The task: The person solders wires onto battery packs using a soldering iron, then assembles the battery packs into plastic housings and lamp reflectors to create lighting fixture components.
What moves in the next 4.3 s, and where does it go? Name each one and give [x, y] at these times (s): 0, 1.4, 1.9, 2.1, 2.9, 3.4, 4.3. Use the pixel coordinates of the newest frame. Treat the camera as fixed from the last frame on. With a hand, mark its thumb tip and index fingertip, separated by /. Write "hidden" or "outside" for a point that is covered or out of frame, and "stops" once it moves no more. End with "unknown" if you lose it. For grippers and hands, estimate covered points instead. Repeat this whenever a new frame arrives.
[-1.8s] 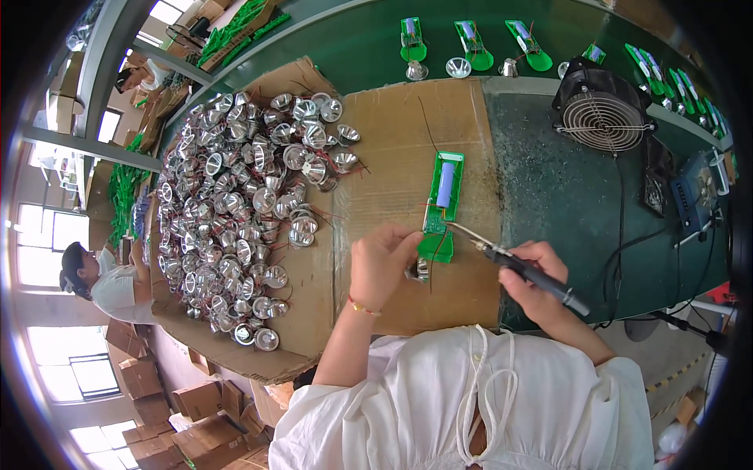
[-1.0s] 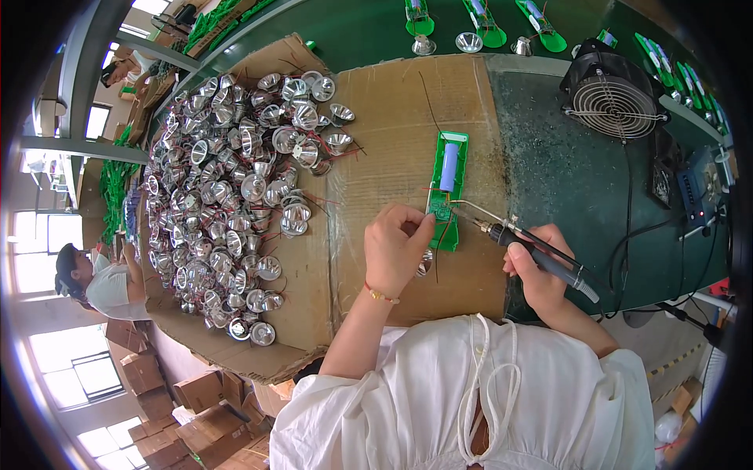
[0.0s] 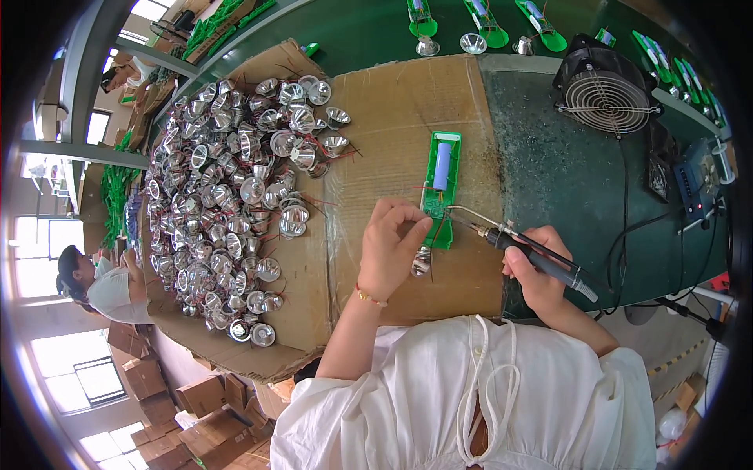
soldering iron with solder feeder: [537, 257] [534, 256] [531, 260] [537, 256] [547, 248] [567, 238] [562, 238]
green housing with battery: [440, 190] [441, 190] [439, 191] [440, 191] [437, 192] [436, 12] [436, 12]
silver lamp reflector: [420, 262] [421, 266] [419, 268] [420, 268] [419, 269] [422, 42] [422, 42]
left hand: [425, 220]/[420, 216] [431, 221]/[418, 193] [431, 223]/[418, 195] [431, 222]/[419, 194] [431, 223]/[420, 198] [422, 219]/[416, 219] [356, 27]/[346, 15]
right hand: [509, 248]/[519, 243] [506, 247]/[516, 244] [499, 250]/[510, 247] [509, 246]/[519, 241] [524, 239]/[532, 234] [547, 228]/[556, 224] [547, 230]/[556, 229]

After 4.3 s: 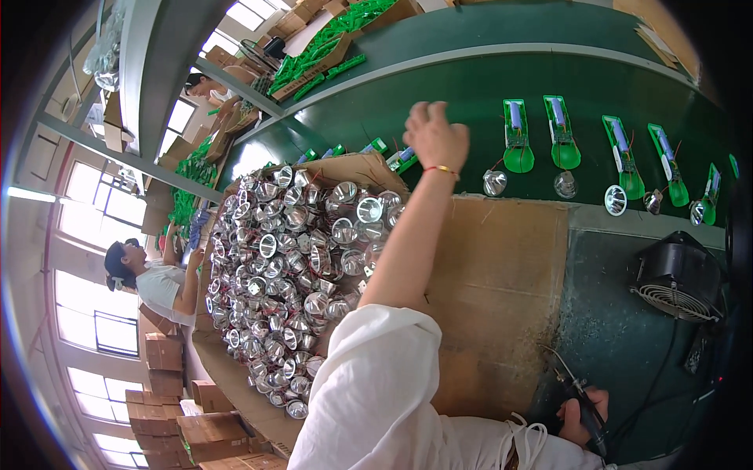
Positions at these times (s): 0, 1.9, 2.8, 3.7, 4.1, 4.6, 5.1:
soldering iron with solder feeder: [584, 405] [594, 400] [593, 409] [555, 438] stops
left hand: [450, 127]/[441, 110] [393, 269]/[381, 240] [429, 357]/[428, 354] [477, 386]/[472, 387] [486, 382]/[477, 386] [487, 381]/[477, 387] [481, 395]/[479, 388]
right hand: [573, 398]/[584, 393] [580, 386]/[583, 385] [583, 392]/[587, 387] [532, 427]/[545, 419] [533, 424]/[544, 421] [540, 426]/[551, 421] [540, 426]/[551, 421]

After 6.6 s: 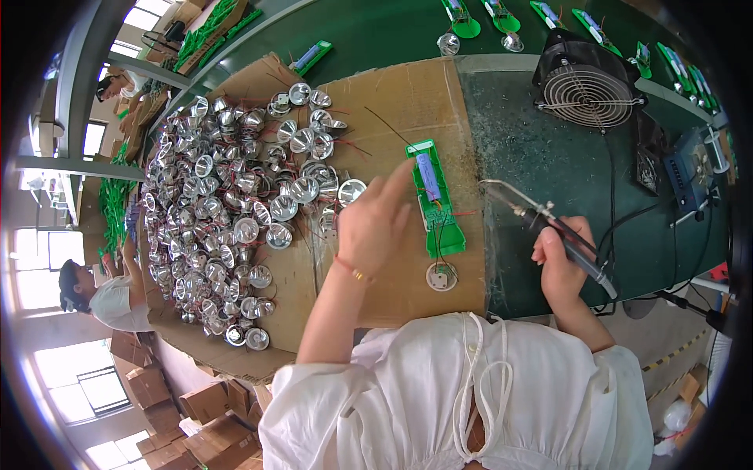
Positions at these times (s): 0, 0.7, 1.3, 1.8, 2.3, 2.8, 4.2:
soldering iron with solder feeder: [568, 244] [581, 252] [552, 267] [549, 265] [555, 262] [547, 265] [564, 267]
green housing with battery: [434, 197] [447, 216] stops
silver lamp reflector: [441, 276] [498, 180] [492, 181] stops
left hand: [408, 203]/[414, 177] [435, 230]/[437, 218] stops
right hand: [544, 229]/[551, 226] [560, 236]/[568, 230] [525, 257]/[534, 253] [519, 253]/[529, 251] [534, 250]/[543, 245] [518, 254]/[527, 251] [544, 254]/[554, 250]

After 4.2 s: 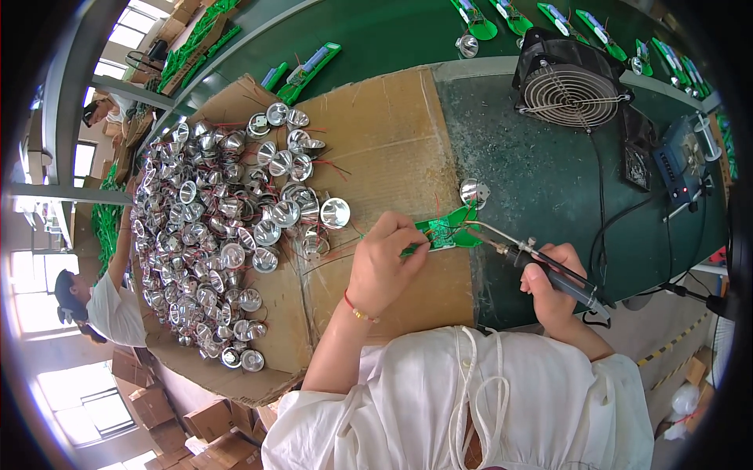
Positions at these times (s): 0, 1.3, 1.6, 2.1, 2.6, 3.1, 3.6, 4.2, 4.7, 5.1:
soldering iron with solder feeder: [553, 276] [554, 256] [556, 254] [558, 241] [559, 237] [524, 280] [513, 279] [520, 273] [514, 270] [514, 271]
green housing with battery: [431, 234] [381, 64] [396, 37] stops
silver lamp reflector: [474, 192] [432, 44] [414, 5] [414, 5] [414, 5] [414, 5] hidden hidden hidden hidden
green housing with battery: [309, 70] [309, 70] [309, 70] [347, 96] [415, 212] stops
silver lamp reflector: [334, 213] [334, 213] [334, 213] [334, 213] [338, 211] [393, 288] hidden hidden [404, 288] [403, 287]
left hand: [423, 244]/[421, 237] [380, 93]/[360, 86] [374, 47]/[344, 41] [355, 126]/[329, 97] [355, 231]/[351, 214] [401, 260]/[394, 257] [411, 249]/[402, 250] stops
right hand: [531, 265]/[542, 260] [525, 241]/[536, 229] [529, 244]/[539, 231] [532, 233]/[539, 224] [540, 227]/[544, 221] [499, 275]/[507, 261] [481, 273]/[492, 265] [493, 266]/[502, 261] [480, 261]/[491, 258] [479, 260]/[490, 258]

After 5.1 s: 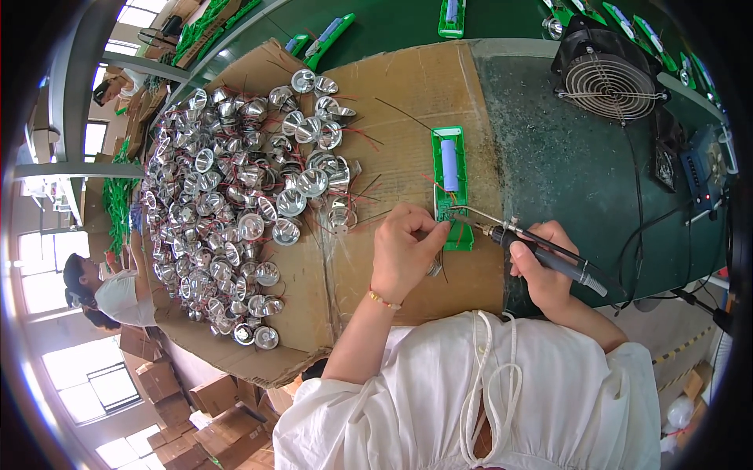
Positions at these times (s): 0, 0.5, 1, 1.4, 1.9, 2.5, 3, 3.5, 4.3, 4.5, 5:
soldering iron with solder feeder: [548, 257] [552, 257] [579, 247] [604, 243] [617, 244] [621, 247] [588, 252] [573, 245] [582, 242] [588, 244] [612, 231]
green housing with battery: [452, 188] [452, 188] [452, 188] [452, 188] [440, 217] [451, 198] [454, 194] [455, 193] stops
silver lamp reflector: [433, 266] [433, 265] [430, 266] [432, 263] [491, 284] [514, 155] [527, 194] stops
left hand: [443, 224]/[436, 227] [443, 225]/[436, 227] [441, 225]/[432, 229] [409, 166]/[430, 135] [402, 207]/[400, 182] [413, 219]/[400, 192] [461, 218]/[460, 210] [450, 210]/[447, 208] [453, 209]/[447, 209] [454, 210]/[447, 210] [427, 224]/[419, 189]
right hand: [514, 243]/[525, 241] [520, 243]/[530, 239] [557, 231]/[564, 229] [580, 225]/[585, 223] [601, 222]/[603, 220] [605, 225]/[608, 223] [566, 239]/[574, 233] [541, 231]/[549, 227] [556, 226]/[562, 221] [563, 226]/[569, 223] [593, 212]/[597, 208]

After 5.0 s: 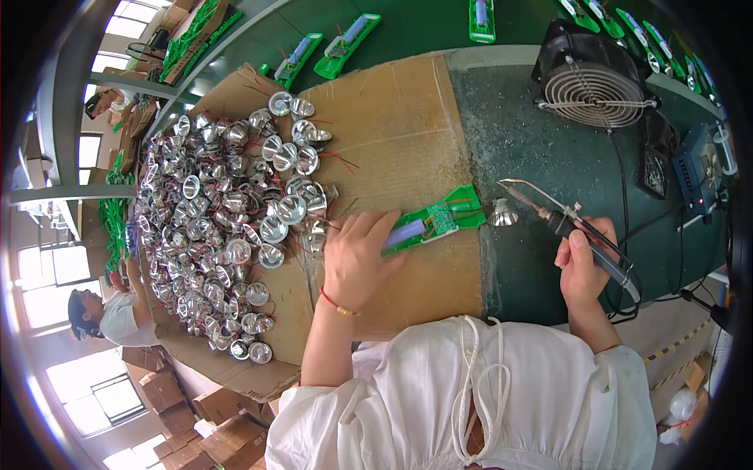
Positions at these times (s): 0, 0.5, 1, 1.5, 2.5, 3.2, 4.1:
soldering iron with solder feeder: [593, 249] [579, 249] [581, 249] [579, 247] [520, 259] [529, 256] [534, 262]
green housing with battery: [428, 222] [402, 12] [415, 23] stops
silver lamp reflector: [502, 213] outside outside outside outside hidden hidden
green housing with battery: [347, 45] [347, 45] [366, 68] [422, 195] stops
left hand: [404, 246]/[395, 213] [407, 30]/[370, 26] [375, 96]/[350, 81] [345, 215]/[342, 204] [413, 225]/[403, 225] [415, 224]/[406, 228] [398, 232]/[396, 226]
right hand: [573, 231]/[578, 225] [554, 228]/[562, 228] [551, 227]/[560, 225] [557, 228]/[561, 228] [487, 251]/[499, 242] [497, 244]/[509, 239] [500, 249]/[511, 244]

